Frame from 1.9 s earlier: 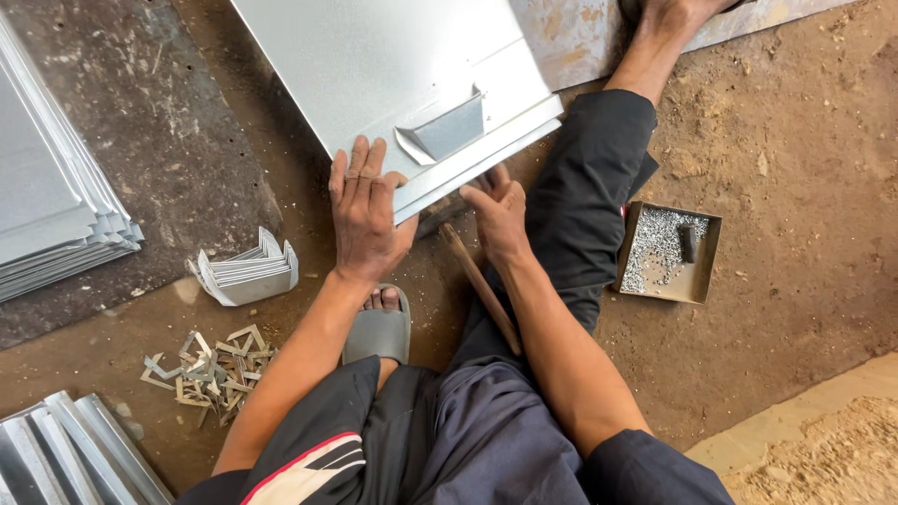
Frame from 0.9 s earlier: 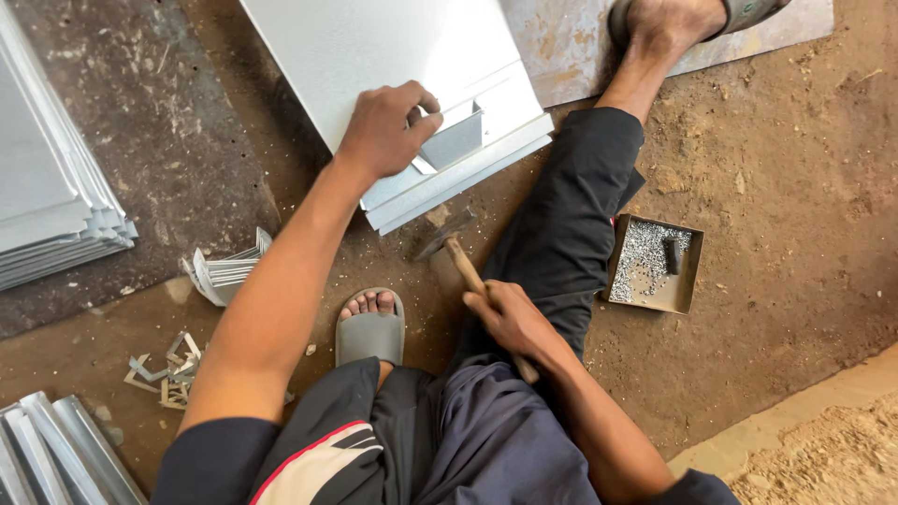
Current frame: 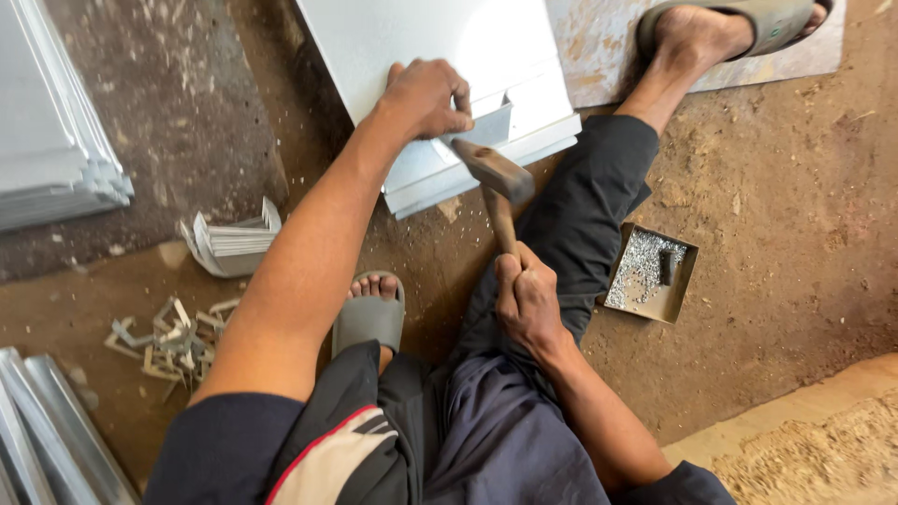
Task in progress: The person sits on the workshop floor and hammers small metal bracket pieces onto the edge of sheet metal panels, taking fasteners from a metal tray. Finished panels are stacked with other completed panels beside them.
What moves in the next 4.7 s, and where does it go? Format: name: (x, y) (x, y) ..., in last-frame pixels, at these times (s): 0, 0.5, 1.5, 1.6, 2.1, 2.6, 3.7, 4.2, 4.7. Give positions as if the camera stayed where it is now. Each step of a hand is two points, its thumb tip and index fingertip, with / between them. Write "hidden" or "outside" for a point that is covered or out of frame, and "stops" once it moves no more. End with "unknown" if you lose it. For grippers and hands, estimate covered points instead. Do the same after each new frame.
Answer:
sheet metal panel with attached bracket: (438, 63) (436, 49) (430, 43) (439, 61) (433, 46) (427, 11) (431, 26) (447, 41) (434, 56)
hammer with wooden handle: (502, 224) (506, 217) (498, 209) (536, 244) (491, 220) (466, 263) (488, 281) (488, 281) (474, 271)
left hand: (464, 132)/(461, 123) (461, 133)/(459, 122) (463, 132)/(457, 116) (466, 134)/(459, 120) (463, 135)/(456, 119) (465, 124)/(459, 102) (425, 192)/(433, 164) (450, 193)/(449, 160) (444, 205)/(451, 176)
right hand: (502, 247)/(502, 268) (519, 254)/(509, 283) (498, 240)/(496, 260) (516, 251)/(506, 267) (492, 237)/(491, 261) (459, 263)/(473, 266) (591, 240)/(592, 233) (452, 191)/(450, 183) (451, 278)/(465, 277)

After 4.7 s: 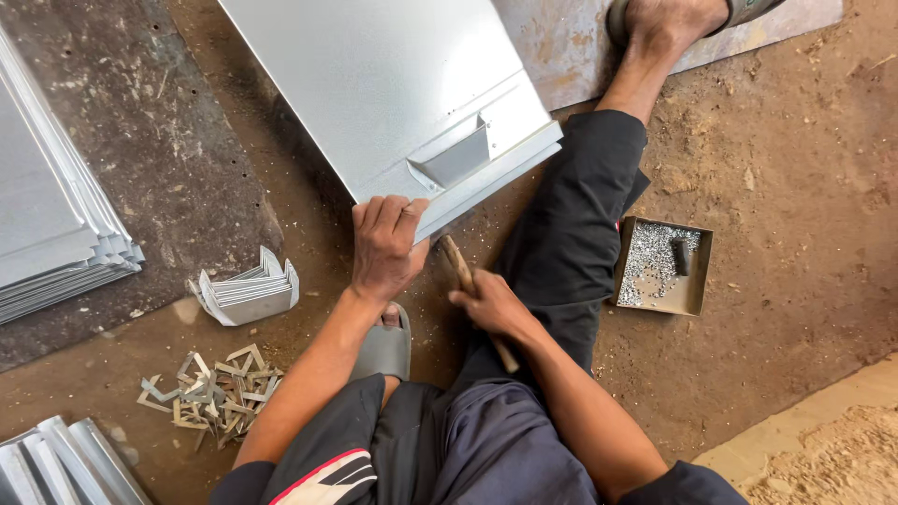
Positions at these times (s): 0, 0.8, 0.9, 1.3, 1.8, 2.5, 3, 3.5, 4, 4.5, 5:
sheet metal panel with attached bracket: (393, 84) (396, 85) (399, 87) (407, 92) (410, 96) (414, 91) (409, 82) (387, 39) outside outside outside
hammer with wooden handle: (470, 288) (465, 232) (465, 232) (456, 229) (501, 245) (500, 234) (476, 232) (500, 285) (467, 240) (460, 235) (454, 230)
left hand: (429, 226)/(429, 197) (427, 233)/(428, 200) (428, 232)/(428, 201) (427, 231)/(426, 199) (427, 232)/(426, 198) (425, 228)/(424, 197) (427, 227)/(426, 198) (484, 198)/(480, 133) (272, 191)/(154, 100) outside outside
right hand: (454, 296)/(470, 292) (473, 246)/(494, 271) (480, 244)/(487, 268) (467, 251)/(480, 268) (501, 261)/(490, 282) (500, 256)/(492, 277) (481, 260)/(489, 273) (486, 290)/(506, 309) (448, 250)/(457, 260) unknown

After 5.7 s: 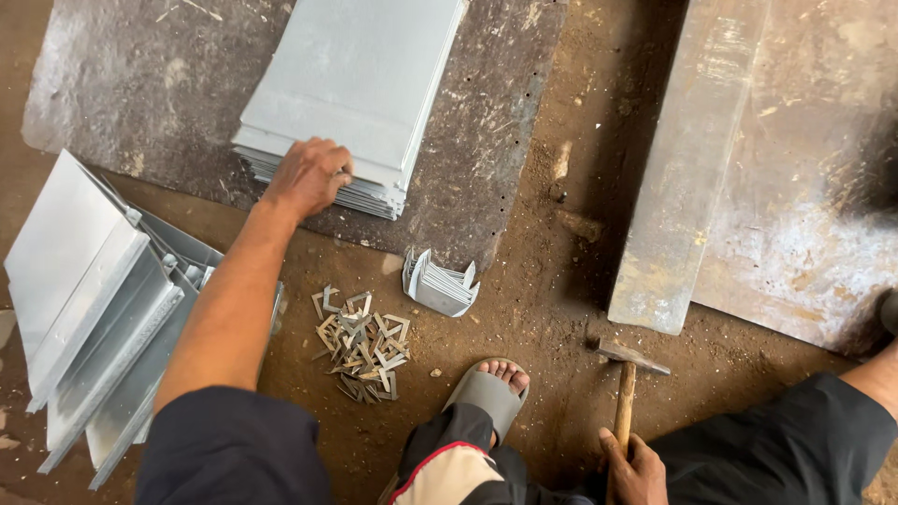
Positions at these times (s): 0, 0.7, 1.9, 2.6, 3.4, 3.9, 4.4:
hammer with wooden handle: (624, 414) (625, 428) (624, 438) (612, 426) (628, 436) stops
sheet metal panel with folded edge: (351, 73) (465, 49) (682, 238) (689, 250) stops
small folded metal bracket: hidden hidden hidden (437, 307) (476, 324) (650, 299) (645, 301)
left hand: (351, 174)/(347, 170) (384, 61)/(378, 49) (558, 298)/(562, 282) (441, 317)/(447, 303) (462, 335)/(459, 325) (654, 293)/(657, 282) (636, 291)/(639, 290)
right hand: (604, 432)/(606, 448) (597, 429)/(601, 452) (724, 362)/(712, 364) (583, 421)/(599, 417) (639, 447)/(672, 431) outside outside

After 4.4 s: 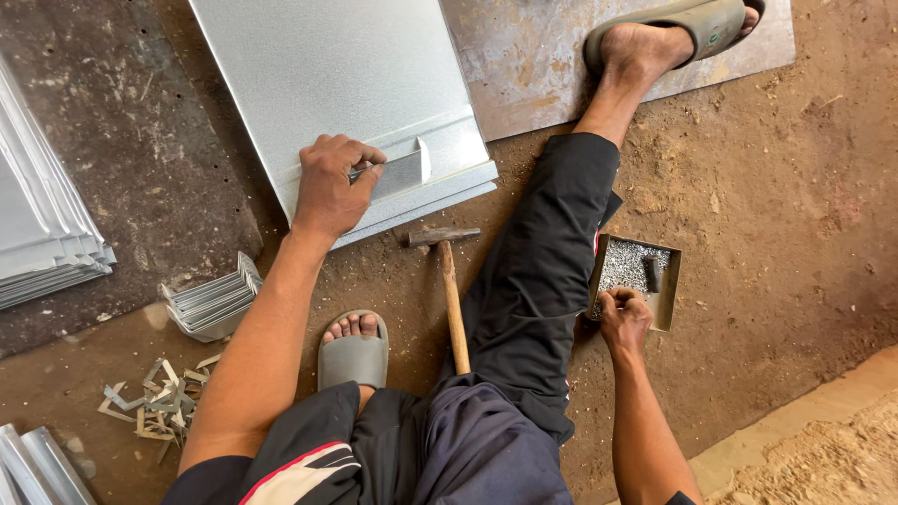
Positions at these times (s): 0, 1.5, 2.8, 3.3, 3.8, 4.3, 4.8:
hammer with wooden handle: (452, 295) (452, 295) (495, 308) (473, 244) (464, 234) (476, 233) (492, 249)
sheet metal panel with folded edge: (344, 98) (344, 103) (349, 128) (344, 119) (341, 118) (340, 124) (340, 131)
left hand: (379, 169)/(381, 166) (416, 209)/(405, 149) (391, 213)/(404, 162) (441, 219)/(403, 164) (438, 216)/(401, 163) stops
right hand: (602, 288)/(607, 290) (441, 246)/(441, 244) (492, 322)/(478, 321) (479, 264)/(481, 293) (470, 263)/(474, 286) (491, 273)/(472, 305) (471, 274)/(463, 296)

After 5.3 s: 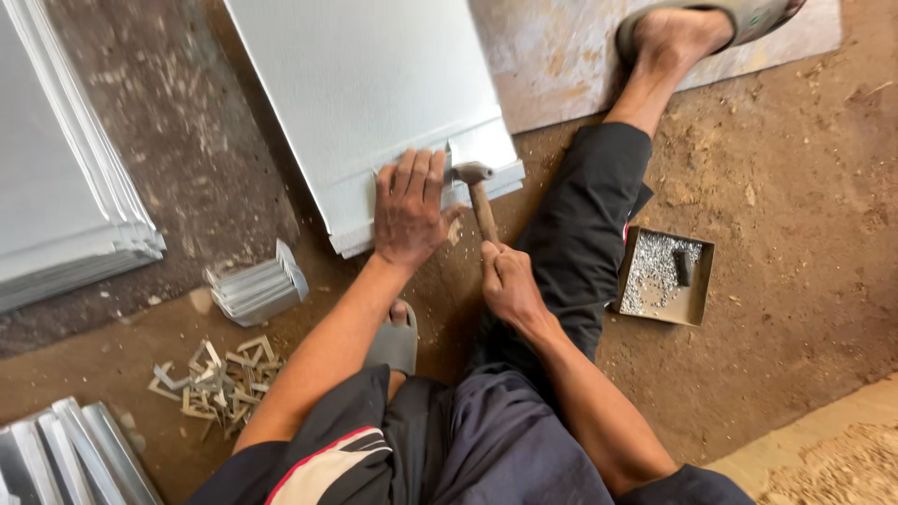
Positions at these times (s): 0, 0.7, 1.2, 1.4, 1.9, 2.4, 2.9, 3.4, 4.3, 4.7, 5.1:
hammer with wooden handle: (487, 227) (518, 218) (533, 255) (502, 303) (493, 298) (493, 298) (493, 298) (493, 298) (502, 219) (514, 217) (526, 218)
sheet metal panel with folded edge: (376, 105) (370, 100) (386, 115) (383, 125) (384, 134) (377, 107) (378, 102) (386, 118) (382, 116) stops
small folded metal bracket: (424, 173) (429, 171) (437, 170) (454, 174) (475, 184) (440, 173) (440, 166) (459, 145) (438, 175) (430, 176) (427, 178)
left hand: (469, 207)/(437, 153) (465, 213)/(434, 154) (464, 217)/(438, 154) (461, 217)/(438, 158) (458, 219)/(437, 166) (452, 225)/(438, 152) (431, 209)/(440, 148) (442, 220)/(434, 129) (468, 218)/(436, 161) stops
right hand: (494, 249)/(499, 274) (522, 221)/(509, 256) (528, 262)/(527, 298) (480, 304)/(495, 319) (644, 267)/(644, 267) (661, 264)/(665, 262) (465, 240)/(462, 236) (485, 210)/(494, 194) (504, 245)/(513, 274) (511, 247)/(507, 262) (525, 248)/(518, 279)

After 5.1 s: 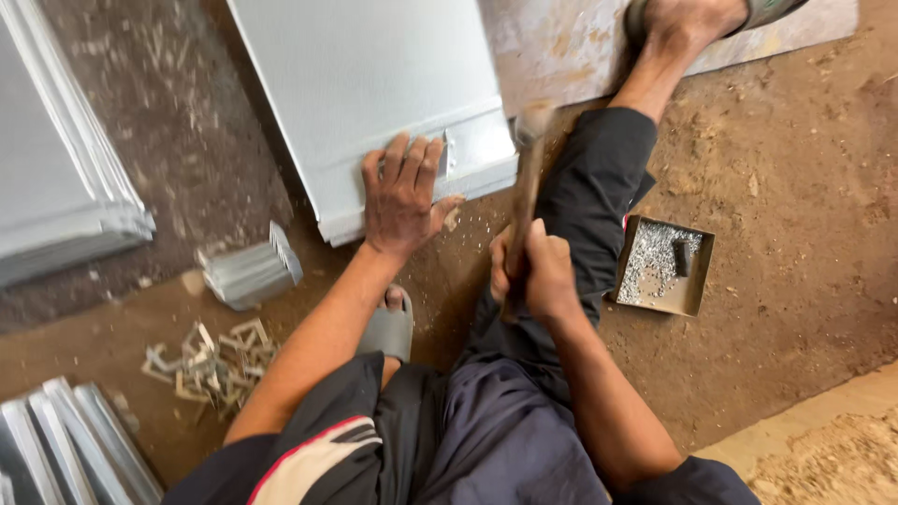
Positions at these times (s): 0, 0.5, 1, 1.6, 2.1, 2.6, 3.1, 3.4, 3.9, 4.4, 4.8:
hammer with wooden handle: (525, 203) (528, 208) (484, 204) (525, 287) (487, 278) stops
sheet metal panel with folded edge: (373, 91) (373, 91) (369, 76) (373, 86) (386, 80) (394, 72) (411, 61) (411, 67) (434, 58) (413, 75) (413, 73)
small folded metal bracket: (422, 160) (426, 159) (426, 157) (427, 159) (455, 144) (459, 138) (459, 138) (459, 138) (469, 87) (462, 135) (461, 137)
left hand: (463, 201)/(436, 139) (462, 205)/(436, 141) (461, 201)/(437, 139) (463, 205)/(438, 142) (476, 194)/(452, 130) (443, 207)/(415, 154) (425, 209)/(412, 176) (414, 198)/(408, 175) (416, 189)/(400, 149) (423, 206)/(418, 183) (447, 218)/(425, 177)
right hand: (524, 235)/(515, 266) (512, 248)/(503, 264) (498, 235)/(497, 262) (503, 313)/(531, 345) (652, 254)/(666, 246) (656, 264)/(653, 280) (551, 234)/(551, 225) (457, 219)/(455, 214) (448, 174)/(451, 168) (479, 183)/(475, 169) (473, 230)/(493, 204)

